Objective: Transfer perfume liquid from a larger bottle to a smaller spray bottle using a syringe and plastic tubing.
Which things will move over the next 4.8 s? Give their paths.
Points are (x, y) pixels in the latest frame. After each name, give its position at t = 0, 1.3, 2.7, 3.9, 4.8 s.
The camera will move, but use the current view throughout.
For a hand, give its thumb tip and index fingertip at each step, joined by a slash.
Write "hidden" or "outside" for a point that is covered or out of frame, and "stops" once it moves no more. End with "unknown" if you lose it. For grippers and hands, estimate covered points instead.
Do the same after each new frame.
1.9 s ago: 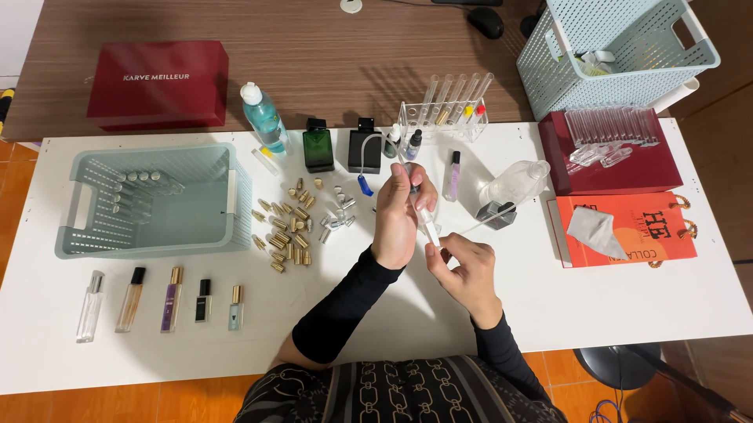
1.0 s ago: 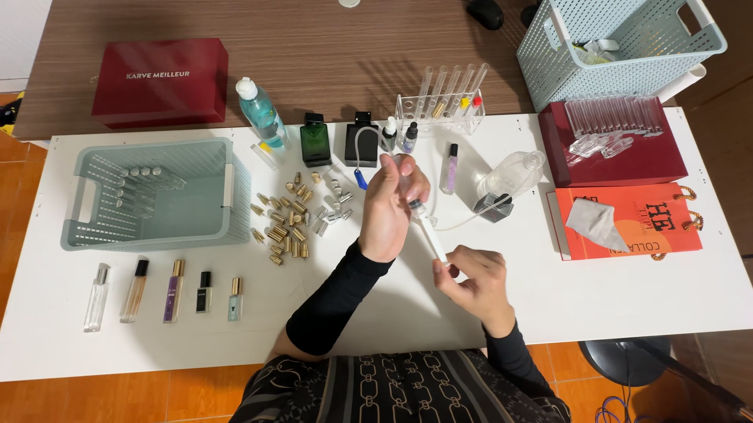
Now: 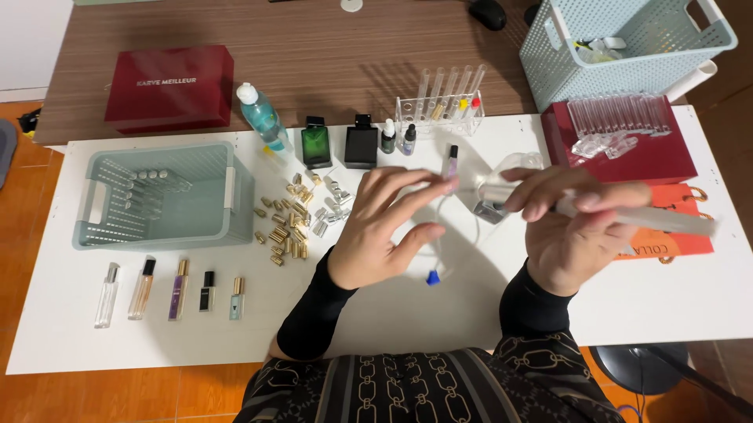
clear plastic syringe: (594, 209) (547, 187) (534, 186) (527, 200) (513, 218)
clear plastic tubing with blue clamp: (433, 276) (423, 273) (422, 279) (424, 288) (406, 251)
left hand: (447, 232)/(453, 191) (446, 216)/(443, 209) (446, 219)/(449, 217) (453, 225)/(452, 238) (391, 192)/(404, 197)
right hand: (611, 218)/(583, 197) (665, 177)/(561, 220) (605, 158)/(555, 212) (609, 169)/(553, 216) (500, 241)/(484, 214)

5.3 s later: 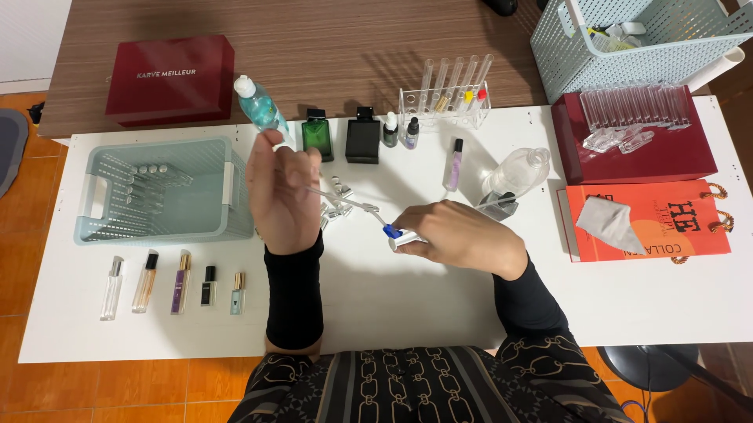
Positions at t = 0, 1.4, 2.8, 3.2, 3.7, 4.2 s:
clear plastic syringe: (418, 236) (434, 217) (435, 214) (438, 208) (450, 194) (672, 180)
clear plastic tubing with blue clamp: (392, 231) (385, 197) (393, 196) (394, 202) (408, 215) (415, 244)
left hand: (258, 146)/(282, 139) (379, 189)/(383, 180) (389, 187)/(395, 180) (396, 202)/(398, 189) (411, 212)/(416, 198) (411, 239)/(422, 231)
right hand: (403, 257)/(399, 229) (419, 228)/(412, 214) (432, 215)/(410, 189) (411, 211)/(417, 200) (425, 210)/(435, 187) (660, 172)/(655, 161)

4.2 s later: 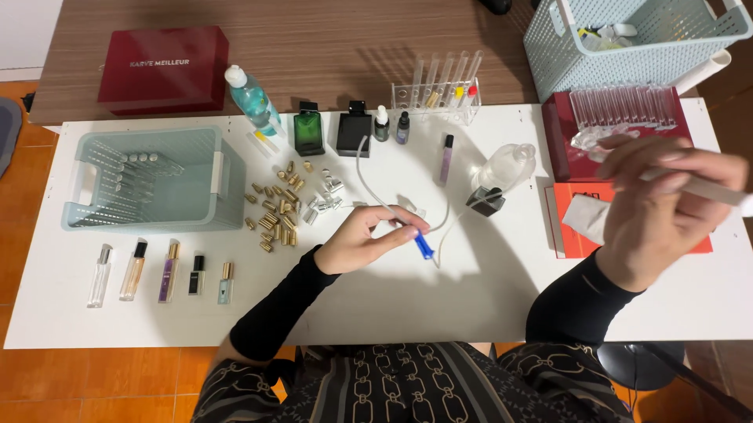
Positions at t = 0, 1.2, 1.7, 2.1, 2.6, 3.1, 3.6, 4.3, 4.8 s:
clear plastic syringe: (682, 183) (700, 164) (721, 138) (729, 123) (630, 114) (627, 112) (623, 117) (611, 118) (543, 156)
clear plastic tubing with blue clamp: (422, 244) (414, 215) (415, 239) stops
small clear glass spray bottle: (411, 207) (411, 207) (418, 211) (411, 212) (406, 219) (402, 180) (394, 188) (420, 187) (441, 201)
left hand: (415, 239)/(426, 230) (419, 219)/(421, 198) (441, 217)/(438, 198) (441, 217)/(433, 202) (435, 230)/(427, 214) (442, 189)/(432, 167) (431, 197)/(416, 177) (441, 197)/(426, 177) (452, 214)/(441, 194)
right hand: (670, 175)/(665, 164) (661, 199)/(640, 195) outside/(715, 142) outside/(726, 118) (705, 87)/(637, 127) (688, 79)/(638, 127) (673, 83)/(644, 125) (610, 114)/(679, 53) (537, 150)/(588, 102)

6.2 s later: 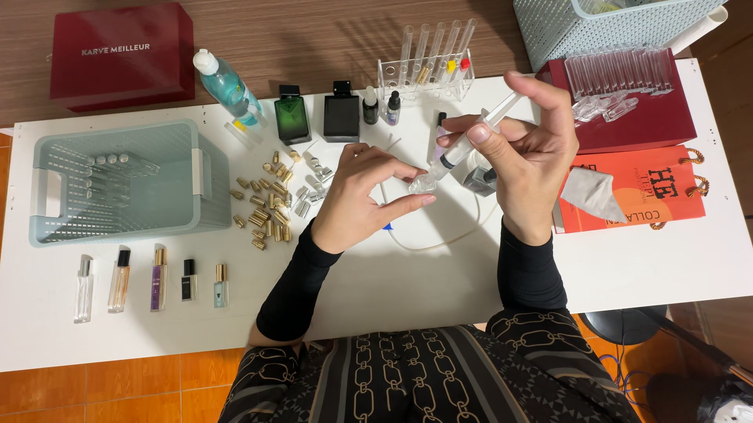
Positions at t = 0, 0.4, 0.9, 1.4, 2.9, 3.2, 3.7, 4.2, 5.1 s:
clear plastic syringe: (468, 141) (463, 146) (458, 150) (536, 131) (576, 120) (536, 127) (453, 149) (444, 165) (439, 171)
clear plastic tubing with blue clamp: (387, 226) (387, 226) (387, 226) (387, 226) (386, 222) (384, 202) (362, 203) (359, 210) (373, 216)
small clear glass spray bottle: (420, 184) (422, 184) (419, 185) (417, 187) (407, 204) stops
left hand: (428, 204)/(416, 180) (428, 204)/(416, 181) (428, 201)/(415, 179) (425, 197)/(416, 179) (399, 147)/(394, 144) (402, 138)/(405, 127) (377, 153)/(376, 145) (379, 156)/(378, 148) (365, 157)/(377, 156)
right hand: (475, 127)/(509, 89) (476, 128)/(498, 103) (471, 136)/(486, 111) (561, 117)/(578, 82) (614, 104)/(635, 78) (552, 121)/(590, 111) (468, 155)/(456, 137) (432, 174)/(442, 149) (431, 179)/(437, 155)

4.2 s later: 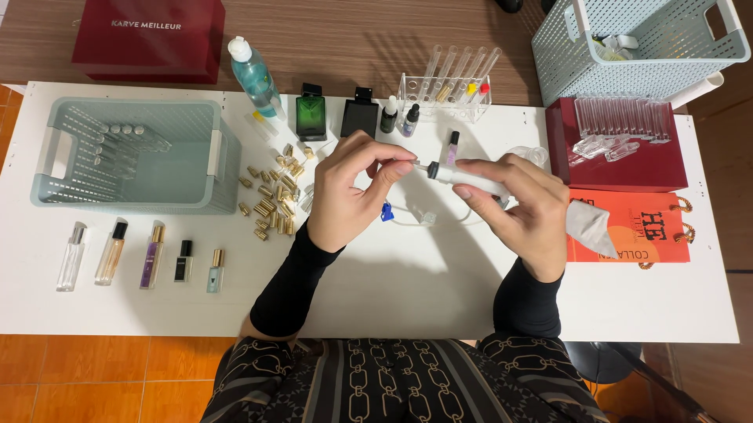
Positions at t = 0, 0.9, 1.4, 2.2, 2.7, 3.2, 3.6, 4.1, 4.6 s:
clear plastic syringe: (468, 180) (462, 186) (571, 176) (596, 169) (518, 169) (466, 184) (454, 183) (451, 182) (450, 188)
clear plastic tubing with blue clamp: (386, 211) (398, 219) (421, 162) (429, 163) (391, 171) (365, 172) (388, 142) (395, 132) (387, 129)
left hand: (409, 163)/(410, 156) (394, 162)/(408, 162) (416, 160)/(427, 168) (425, 173)/(438, 147) (473, 203)/(492, 169) (447, 171)/(478, 174) (435, 155)/(463, 171) (433, 138)/(455, 160) (428, 134)/(453, 155)
right hand: (455, 188)/(469, 165) (454, 192)/(462, 170) (559, 171)/(571, 161) (590, 160)/(605, 149) (524, 173)/(544, 148) (475, 208)/(490, 206) (454, 218)/(467, 221) (457, 231)/(469, 236) (457, 242)/(467, 246)

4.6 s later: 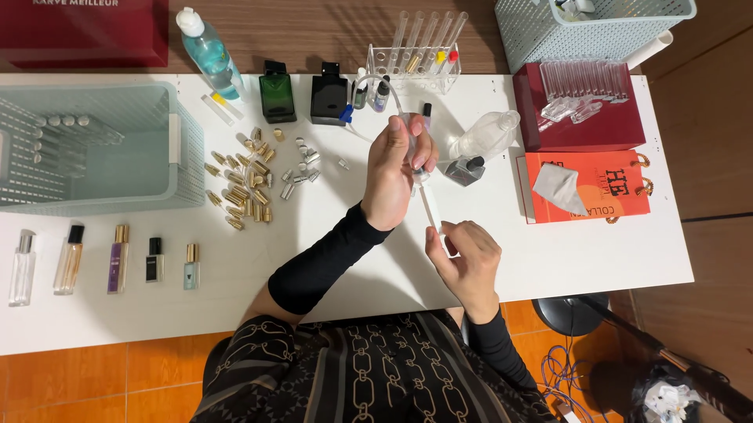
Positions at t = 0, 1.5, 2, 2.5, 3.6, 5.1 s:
clear plastic syringe: (419, 174) hidden hidden (538, 114) (550, 120) (395, 175)
clear plastic tubing with blue clamp: (346, 114) hidden hidden (433, 203) (442, 234) (355, 169)
left hand: (391, 118)/(419, 139) (337, 182)/(339, 168) (311, 217)/(305, 200) (277, 222)/(276, 213) (450, 171)/(453, 158) (242, 74)/(265, 70)

